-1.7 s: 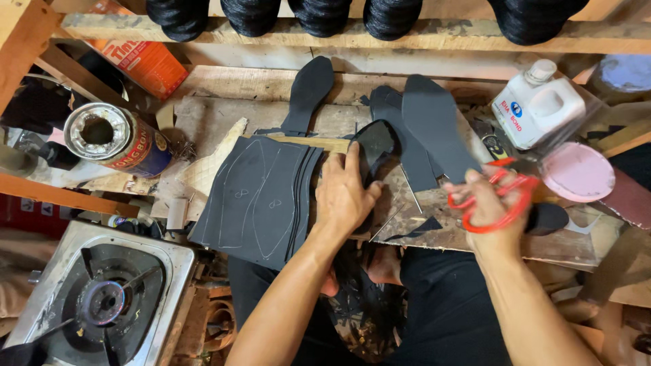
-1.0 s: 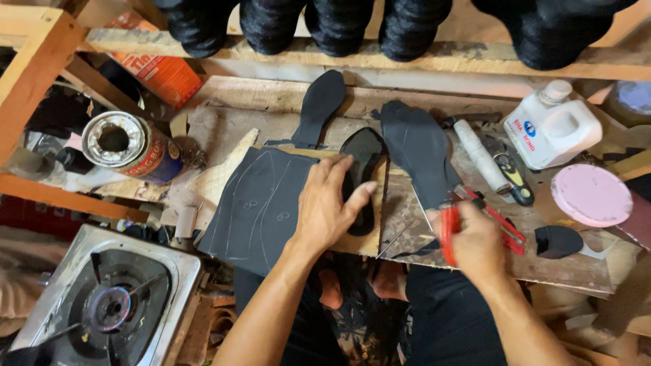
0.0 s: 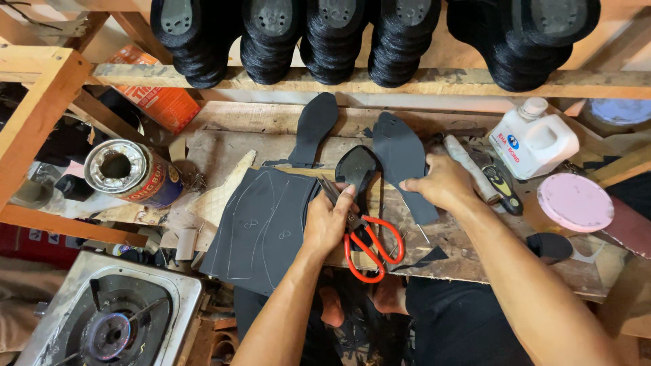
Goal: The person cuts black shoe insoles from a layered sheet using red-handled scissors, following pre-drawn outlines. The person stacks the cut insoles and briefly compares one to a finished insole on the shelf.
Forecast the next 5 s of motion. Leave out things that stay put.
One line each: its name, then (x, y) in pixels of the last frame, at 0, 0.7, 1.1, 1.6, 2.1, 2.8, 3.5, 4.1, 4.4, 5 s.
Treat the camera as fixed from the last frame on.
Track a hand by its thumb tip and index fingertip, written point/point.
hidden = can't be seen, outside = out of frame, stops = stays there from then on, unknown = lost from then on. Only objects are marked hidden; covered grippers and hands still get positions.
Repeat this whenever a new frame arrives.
stack of cut black insoles: (403, 165) (418, 145) (413, 159) (403, 162) (408, 164) (432, 164) (426, 179) (451, 186) (442, 185) (412, 186)
left hand: (351, 188)/(349, 189) (349, 191)/(348, 191) (349, 191)/(348, 192) (349, 190)/(349, 190) (349, 188)/(348, 188) (349, 191)/(349, 190) (348, 191)/(350, 192) (348, 191)/(350, 191) (351, 194)/(342, 183) (365, 194)/(342, 164)
right hand: (404, 187)/(418, 168) (415, 166)/(427, 151) (406, 164)/(409, 158) (395, 171)/(412, 156) (398, 164)/(413, 136) (420, 194)/(424, 158) (440, 201)/(442, 167) (440, 205)/(450, 179) (433, 201)/(447, 165) (423, 177)/(418, 157)

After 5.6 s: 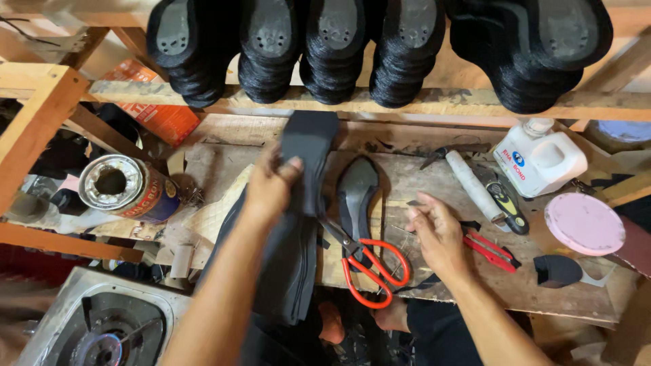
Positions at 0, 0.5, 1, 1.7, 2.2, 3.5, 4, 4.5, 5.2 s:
stack of cut black insoles: (306, 158) (269, 144) stops
finished black pointed insole with grey shank: (272, 22) (272, 22) (272, 22) (275, 1) outside outside outside outside outside
finished black pointed insole with grey shank: (415, 20) (415, 20) (415, 20) (415, 20) (415, 20) (415, 20) outside outside (401, 224)
left hand: (300, 159)/(288, 135) (274, 127)/(268, 120) (276, 137)/(276, 126) (295, 47)/(251, 2) (305, 87)/(241, 22) (305, 66)/(252, 1) (309, 69)/(253, 4) (309, 71)/(253, 6) (274, 169)/(240, 126)
right hand: (415, 211)/(418, 192) (418, 220)/(415, 206) (418, 218)/(415, 207) (415, 214)/(411, 202) (415, 214)/(411, 201) (440, 94)/(457, 75) (392, 78)/(410, 45) (382, 81)/(399, 51) (412, 304)/(419, 285)

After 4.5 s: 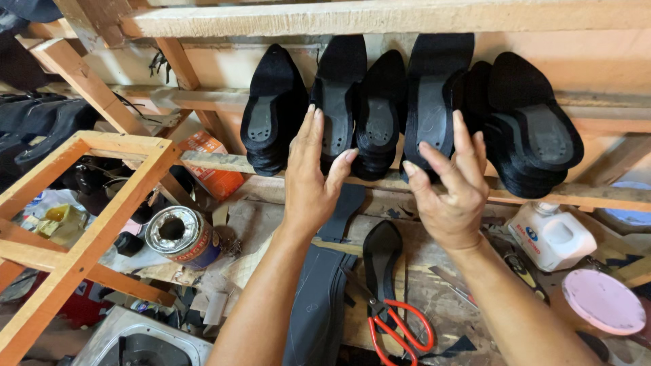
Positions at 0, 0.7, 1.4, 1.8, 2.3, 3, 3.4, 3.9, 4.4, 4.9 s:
red-handled scissors: (378, 309) (378, 309) (378, 309) (379, 309) (452, 278) stops
finished black pointed insole with grey shank: (381, 263) (381, 263) (381, 263) (381, 263) (381, 265) (381, 281) (432, 254) (547, 114) (509, 116) (523, 131)
finished black pointed insole with grey shank: (338, 97) (340, 117) stops
finished black pointed insole with grey shank: (434, 97) (425, 286) (427, 249) stops
left hand: (352, 155)/(318, 112) (320, 229)/(298, 194) (338, 331)/(301, 278) (351, 292)/(336, 268) (400, 287)/(368, 245) (374, 299)/(388, 276) (382, 269)/(387, 250) (335, 261)/(327, 247) stops
right hand: (409, 166)/(423, 147) outside/(443, 348) (438, 307)/(444, 287) (398, 341)/(400, 317) (463, 307)/(471, 296) (460, 314)/(464, 301) (457, 333)/(467, 310) (553, 146)/(572, 130) (499, 156)/(524, 133) (454, 286)/(462, 274)

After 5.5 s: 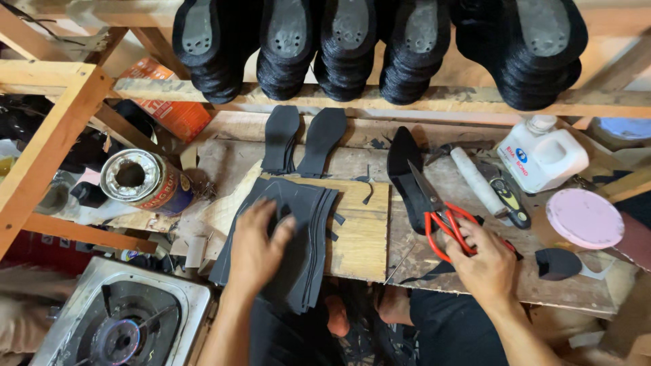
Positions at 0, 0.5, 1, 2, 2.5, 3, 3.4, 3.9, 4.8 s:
red-handled scissors: (436, 207) (475, 202) (469, 201) (438, 225) (392, 268) (408, 254) (400, 228) (441, 213) (404, 293)
black sheet with drawn insole outlines: (277, 237) (277, 237) (277, 237) (278, 233) (289, 231) (283, 224) (353, 267) (350, 199) (350, 185)
left hand: (290, 222)/(272, 202) (319, 272)/(281, 228) (313, 269)/(281, 230) (280, 261)/(246, 235) (312, 249)/(270, 209) (264, 257)/(267, 237) (296, 275)/(316, 255) (348, 239)/(350, 216) (353, 229)/(350, 203)
right hand: (449, 237)/(461, 221) (480, 230)/(490, 218) (474, 232)/(486, 219) (442, 258)/(447, 238) (388, 317)/(386, 285) (401, 289)/(401, 278) (412, 244)/(402, 242) (418, 238)/(428, 225) (398, 321)/(405, 313)

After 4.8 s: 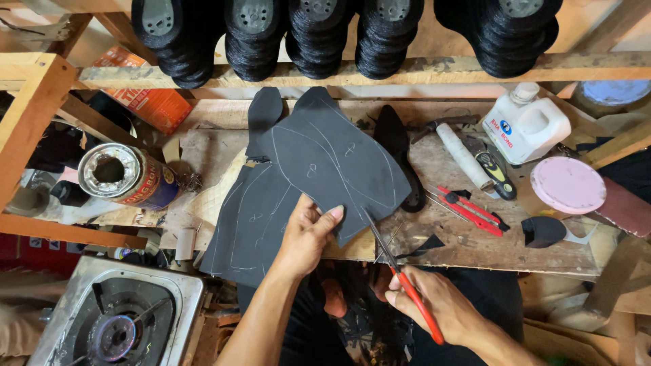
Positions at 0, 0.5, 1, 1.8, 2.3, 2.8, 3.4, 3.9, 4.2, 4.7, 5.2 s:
red-handled scissors: (395, 270) (395, 265) (396, 266) (396, 271) (393, 262) (398, 265) (398, 256) (396, 258) (395, 255) (389, 254) (388, 251)
black sheet with drawn insole outlines: (334, 166) (344, 169) (343, 172) (337, 174) (350, 180) (351, 181) (362, 194) (361, 196) (360, 196) (363, 203) (364, 208)
left hand: (340, 211)/(337, 185) (350, 215)/(347, 191) (351, 216)/(348, 191) (339, 206)/(327, 180) (352, 216)/(341, 186) (354, 217)/(345, 191) (355, 220)/(351, 204) (354, 218)/(347, 196) (335, 197)/(321, 171) (339, 204)/(329, 178) (343, 212)/(334, 186)
right hand: (390, 298)/(397, 290) (388, 291)/(392, 284) (388, 290)/(398, 293) (388, 290)/(402, 296) (388, 284)/(398, 288) (391, 286)/(403, 293) (388, 278)/(395, 288) (382, 276)/(382, 279) (381, 275)/(385, 282) (375, 273)/(384, 284) (386, 271)/(390, 279)

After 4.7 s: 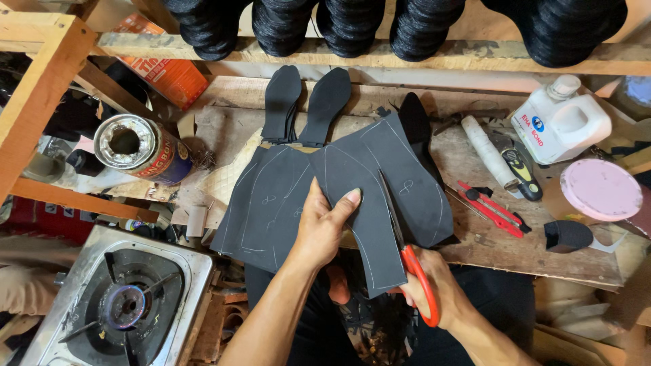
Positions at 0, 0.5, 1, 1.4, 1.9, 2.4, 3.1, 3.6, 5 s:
red-handled scissors: (403, 247) (401, 244) (403, 245) (393, 242) (364, 222) (354, 212) (392, 260) stops
black sheet with drawn insole outlines: (379, 193) (381, 199) (377, 210) (362, 214) (332, 221) (316, 226) (354, 239) (353, 240) (353, 250)
left hand: (356, 192)/(347, 165) (360, 201)/(352, 174) (363, 211)/(356, 183) (353, 216)/(348, 190) (327, 218)/(320, 193) (309, 209)/(304, 188) (349, 220)/(349, 202) stops
right hand: (387, 265)/(394, 277) (398, 264)/(401, 272) (400, 270)/(406, 277) (390, 268)/(395, 273) (364, 246)/(368, 248) (351, 236)/(361, 240) (385, 283)/(385, 278) (388, 284)/(396, 287) (390, 285)/(398, 291)

